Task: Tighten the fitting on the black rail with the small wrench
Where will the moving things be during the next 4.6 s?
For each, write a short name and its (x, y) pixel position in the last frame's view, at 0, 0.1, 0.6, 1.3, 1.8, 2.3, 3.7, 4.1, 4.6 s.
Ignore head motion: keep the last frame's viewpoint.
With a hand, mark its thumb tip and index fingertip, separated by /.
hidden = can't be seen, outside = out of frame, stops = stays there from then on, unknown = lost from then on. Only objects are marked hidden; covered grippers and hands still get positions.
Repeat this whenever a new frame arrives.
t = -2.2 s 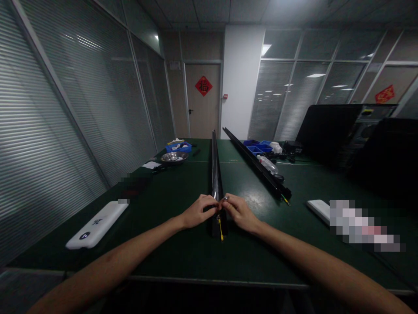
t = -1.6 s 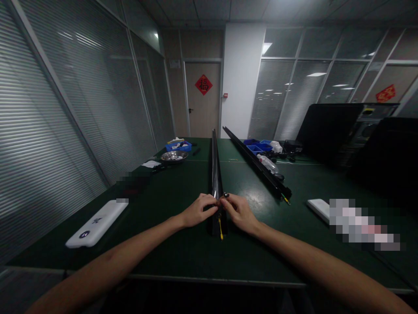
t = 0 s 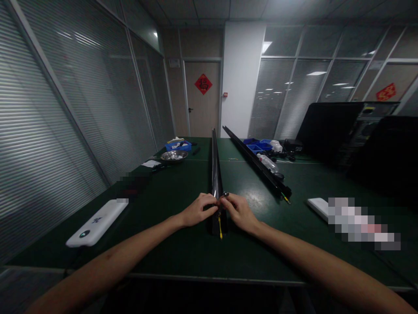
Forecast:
left hand: (219, 209)/(221, 210) (219, 209)/(220, 211) (218, 209)/(221, 211) (218, 209)/(221, 210) (218, 210)/(223, 210) (213, 200)/(218, 200) (208, 202)/(211, 204) stops

